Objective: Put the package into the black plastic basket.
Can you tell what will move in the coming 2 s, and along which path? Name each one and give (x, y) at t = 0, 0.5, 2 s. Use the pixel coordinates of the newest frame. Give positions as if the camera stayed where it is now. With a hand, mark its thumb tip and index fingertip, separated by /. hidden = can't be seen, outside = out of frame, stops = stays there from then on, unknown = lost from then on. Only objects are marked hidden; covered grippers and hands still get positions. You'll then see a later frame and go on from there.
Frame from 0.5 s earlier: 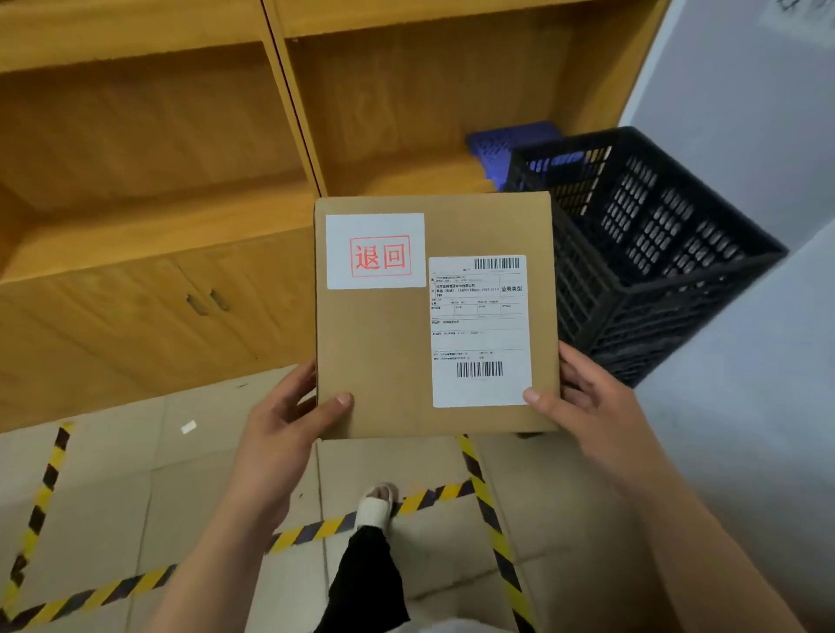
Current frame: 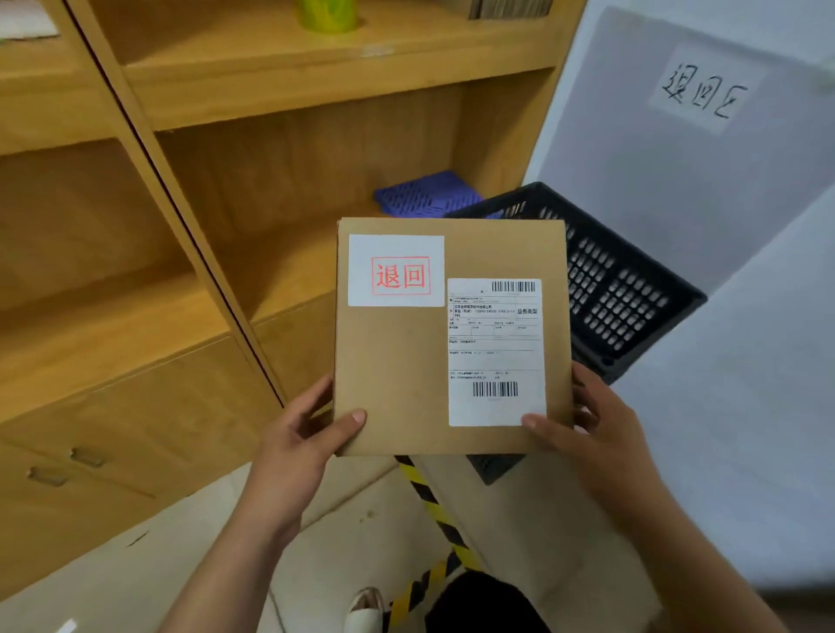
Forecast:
brown cardboard package with white labels: (453, 337) (554, 232) (543, 293)
left hand: (359, 413)/(341, 367) (472, 256)/(466, 226) (525, 270)/(508, 283)
right hand: (527, 416)/(546, 364) (592, 304)/(623, 270) (579, 301)/(563, 312)

